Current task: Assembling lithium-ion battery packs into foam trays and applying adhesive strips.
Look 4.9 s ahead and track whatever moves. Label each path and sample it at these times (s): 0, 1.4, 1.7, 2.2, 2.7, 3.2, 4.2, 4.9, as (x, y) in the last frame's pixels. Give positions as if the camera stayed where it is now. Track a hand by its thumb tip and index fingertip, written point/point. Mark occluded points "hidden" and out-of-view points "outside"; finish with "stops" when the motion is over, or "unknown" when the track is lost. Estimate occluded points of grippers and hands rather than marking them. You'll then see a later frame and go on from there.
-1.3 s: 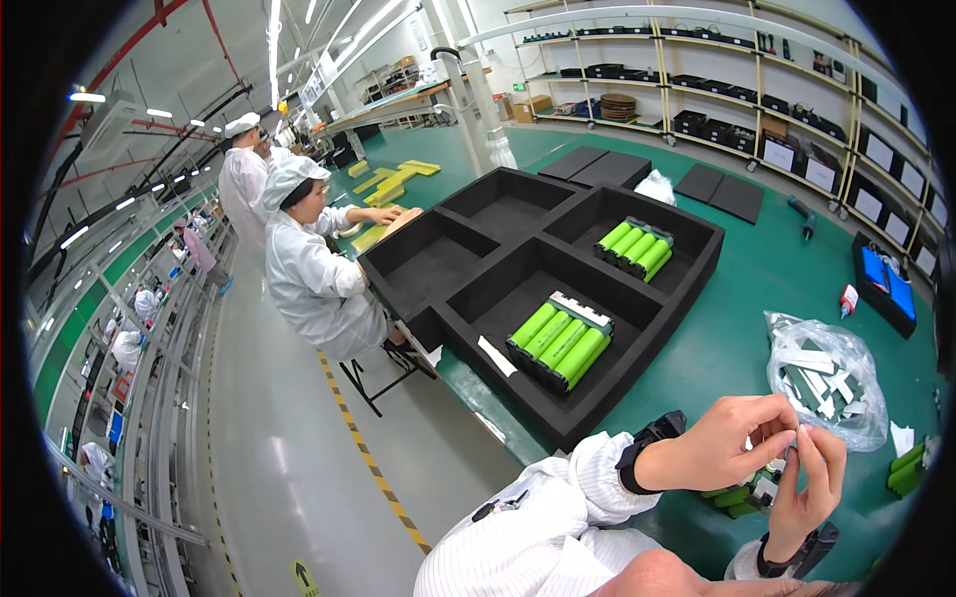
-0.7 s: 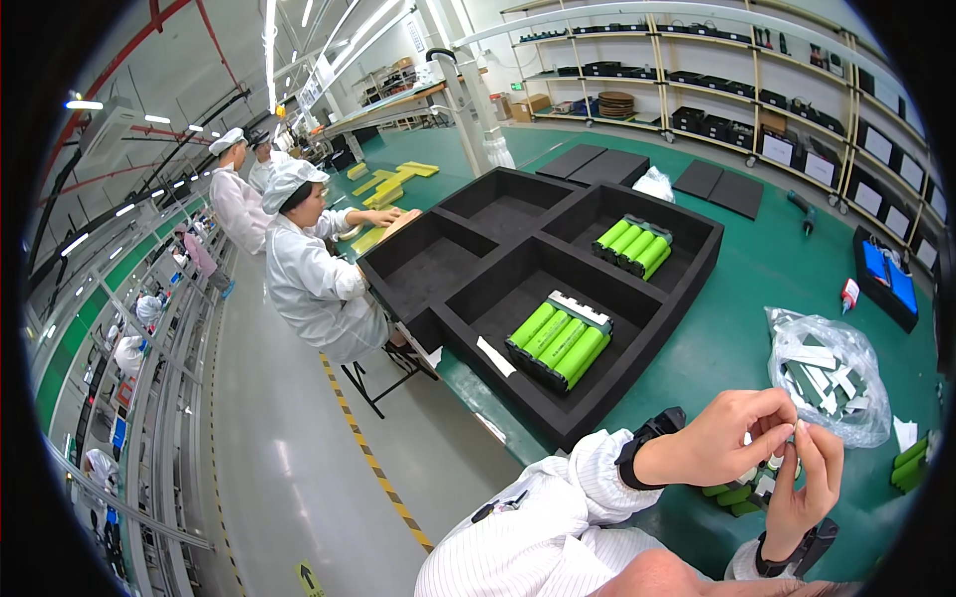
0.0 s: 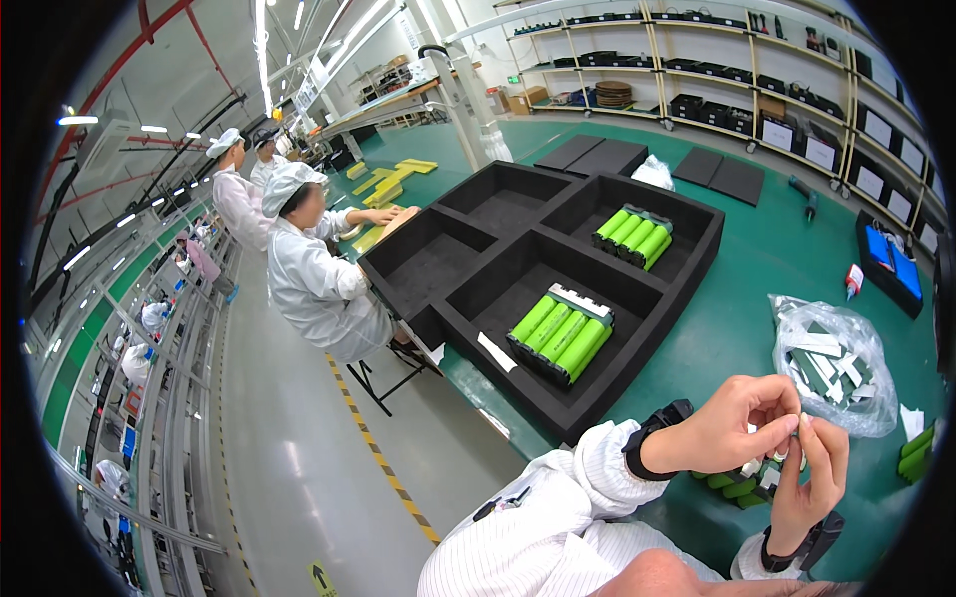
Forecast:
dark green adhesive strip: (799, 433) (794, 424) (796, 427) (795, 428) (795, 430) (791, 413) (793, 411) hidden
left hand: (790, 422)/(789, 425) (780, 394)/(787, 397) (779, 396)/(784, 398) (780, 398)/(783, 400) (780, 400)/(783, 401) (780, 400)/(783, 401) (780, 400)/(783, 402) (785, 417)/(781, 418)
right hand: (797, 440)/(804, 417) (790, 418)/(802, 398) (791, 420)/(801, 404) (787, 421)/(800, 402) (787, 423)/(799, 402) (786, 422)/(799, 405) (788, 425)/(798, 408) (796, 431)/(801, 421)

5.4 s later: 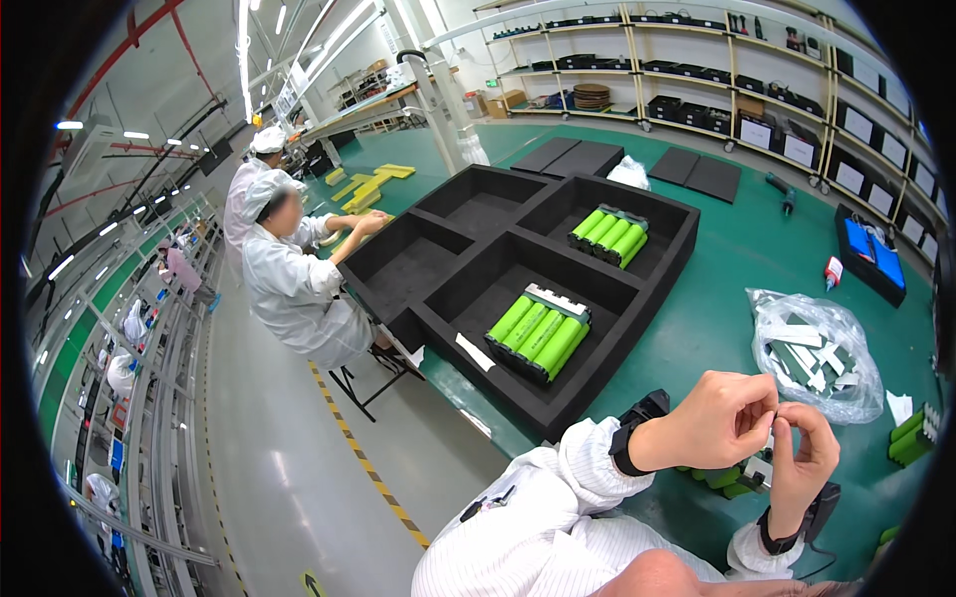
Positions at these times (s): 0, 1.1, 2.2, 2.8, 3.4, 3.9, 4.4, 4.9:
dark green adhesive strip: hidden hidden (758, 452) (759, 440) (762, 356) (755, 336) (759, 350) (766, 364)
white backing paper strip: hidden hidden (782, 455) (794, 436) (851, 389) (878, 380) (841, 435) (822, 440)
left hand: (767, 414)/(763, 414) (776, 446)/(764, 438) (765, 456)/(758, 452) (761, 434)/(760, 430) (702, 335)/(710, 340) (681, 312)/(690, 316) (695, 320)/(699, 327) (713, 334)/(713, 341)
right hand: (780, 423)/(785, 416) (780, 439)/(782, 438) (758, 465)/(787, 447) (790, 448)/(803, 447) (883, 410)/(883, 375) (906, 399)/(906, 386) (857, 401)/(863, 401) (842, 395)/(845, 398)

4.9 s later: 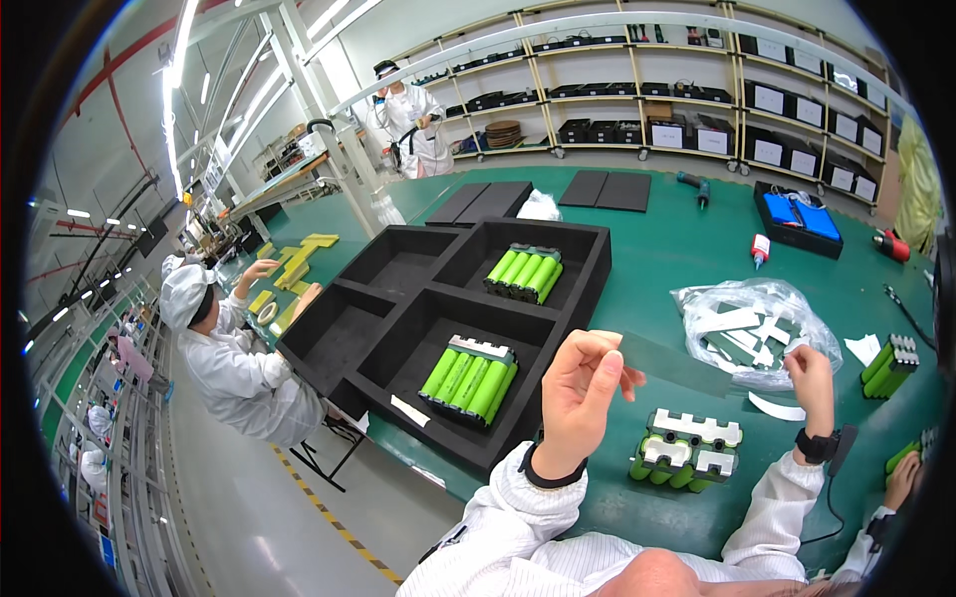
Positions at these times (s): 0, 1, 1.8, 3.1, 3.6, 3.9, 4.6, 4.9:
dark green adhesive strip: (675, 367) (703, 426) (669, 427) (673, 425) (671, 429) (674, 429) (672, 356) (668, 408)
left hand: (612, 353)/(615, 359) (712, 436)/(703, 411) (683, 393)/(673, 397) (685, 392)/(676, 396) (686, 395)/(676, 399) (689, 395)/(679, 398) (626, 350)/(634, 345) (620, 408)/(629, 400)
right hand: (789, 361)/(793, 363) (696, 422)/(713, 409) (702, 402)/(705, 393) (738, 369)/(732, 374) (726, 382)/(728, 380) (731, 377)/(726, 381) (720, 426)/(727, 404) (722, 446)/(724, 442)

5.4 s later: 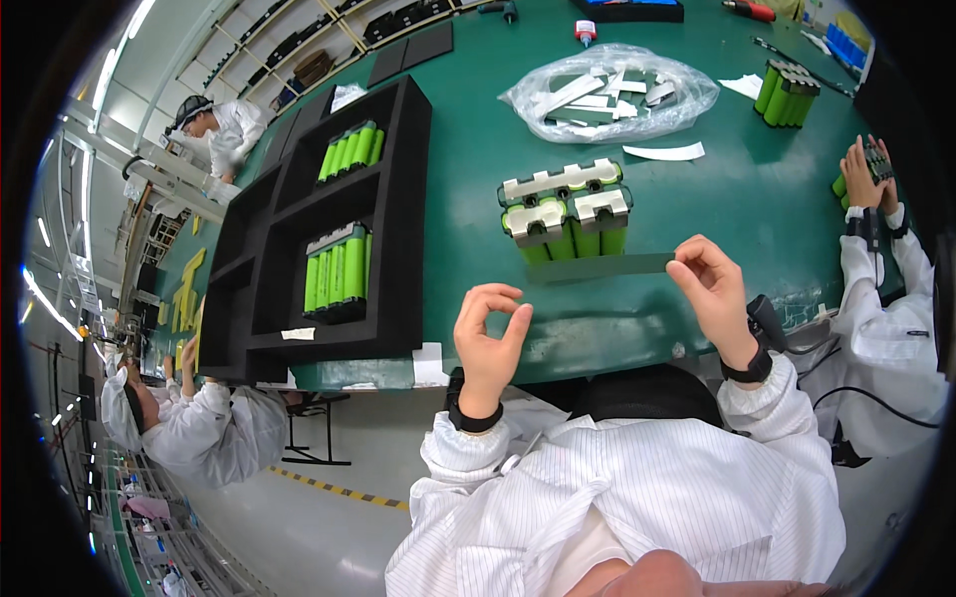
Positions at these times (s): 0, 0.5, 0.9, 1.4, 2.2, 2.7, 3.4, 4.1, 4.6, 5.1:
dark green adhesive strip: (600, 267) (577, 256) (593, 258) (582, 255) (573, 246) (576, 240) (577, 228) stops
left hand: (526, 304)/(519, 292) (508, 269)/(506, 269) (524, 277)/(521, 270) (507, 272)/(504, 271) (509, 268)/(501, 269) (512, 259)/(508, 256) (513, 243)/(508, 238) (510, 243)/(507, 237) (504, 246)/(500, 243) (509, 242)/(505, 237)
right hand: (669, 265)/(674, 266) (644, 239)/(646, 243) (658, 240)/(661, 240) (649, 239)/(653, 240) (643, 238)/(646, 239) (645, 228)/(647, 228) (650, 214)/(652, 212) stops

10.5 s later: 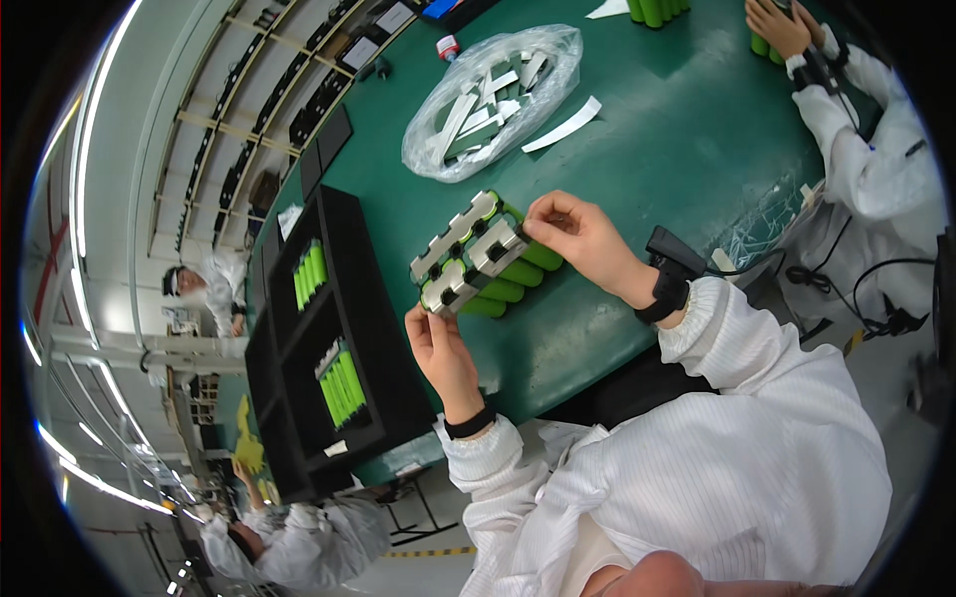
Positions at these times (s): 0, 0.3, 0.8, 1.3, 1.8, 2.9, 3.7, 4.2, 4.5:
dark green adhesive strip: (487, 278) (477, 284) (472, 289) (474, 297) (477, 294) (499, 271) (499, 271) (488, 279) (489, 267)
green battery pack with metal tabs: (482, 260) (479, 260) (476, 264) (474, 268) (474, 266) (479, 261) (473, 265) (463, 283) (467, 275)
left hand: (431, 313)/(430, 306) (428, 320)/(425, 309) (418, 324)/(428, 290) (435, 323)/(433, 291) (445, 317)/(441, 288) (489, 286)/(447, 235) (498, 297)/(419, 228) (491, 289)/(439, 245) (487, 292)/(441, 235)
right hand: (530, 225)/(533, 226) (520, 234)/(524, 226) (514, 238)/(508, 233) (523, 241)/(508, 235) (526, 236)/(510, 232) (517, 261)/(470, 216) (539, 262)/(463, 216) (501, 270)/(441, 231) (520, 262)/(447, 220)

